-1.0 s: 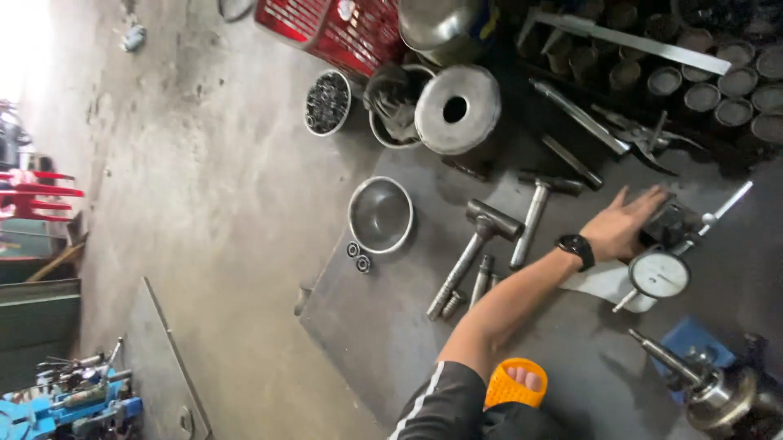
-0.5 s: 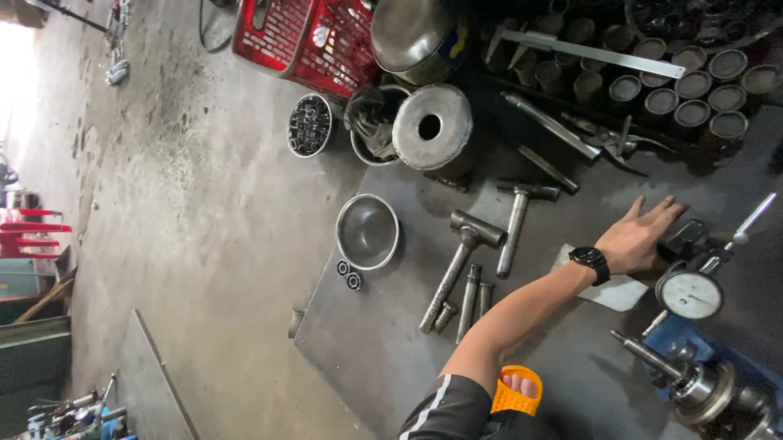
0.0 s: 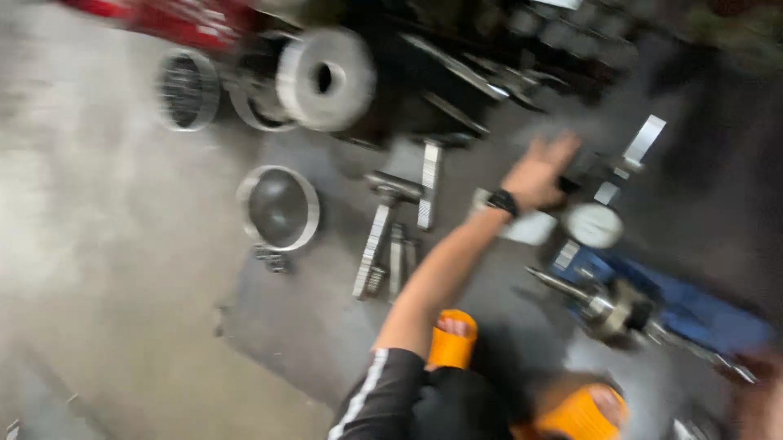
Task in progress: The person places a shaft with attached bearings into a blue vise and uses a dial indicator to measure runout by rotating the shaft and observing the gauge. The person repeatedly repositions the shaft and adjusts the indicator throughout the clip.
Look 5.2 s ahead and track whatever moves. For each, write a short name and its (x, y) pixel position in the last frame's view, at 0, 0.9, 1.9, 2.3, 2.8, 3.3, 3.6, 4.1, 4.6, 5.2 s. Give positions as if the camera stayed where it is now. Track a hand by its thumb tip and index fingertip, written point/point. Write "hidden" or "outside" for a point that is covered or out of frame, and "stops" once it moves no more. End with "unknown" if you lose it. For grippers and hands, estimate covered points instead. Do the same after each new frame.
dial indicator on magnetic stand: (599, 199) (583, 210) (579, 210) stops
steel crankshaft with bearings: (618, 312) (623, 324) (609, 324) (611, 323) (606, 323) (608, 324) (611, 323) (602, 325) (606, 324) (612, 323)
left hand: (559, 191)/(576, 141) (567, 191)/(593, 143) stops
right hand: (738, 397)/(741, 363) (769, 374)/(736, 361) (723, 377)/(723, 367) (714, 386)/(729, 356) (736, 367)/(722, 364) (715, 383)/(724, 361) (726, 389)/(731, 351) (735, 374)/(727, 369) (718, 383)/(722, 363) (743, 374)/(726, 361)

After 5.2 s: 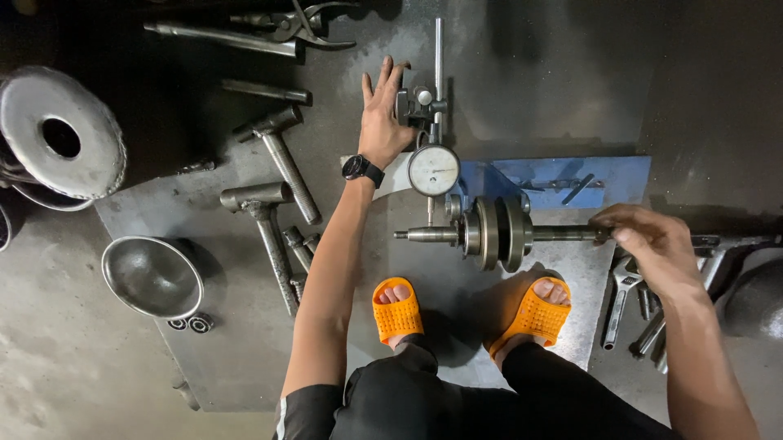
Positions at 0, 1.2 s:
right hand: (614, 231)/(601, 222) (608, 246)/(600, 218)

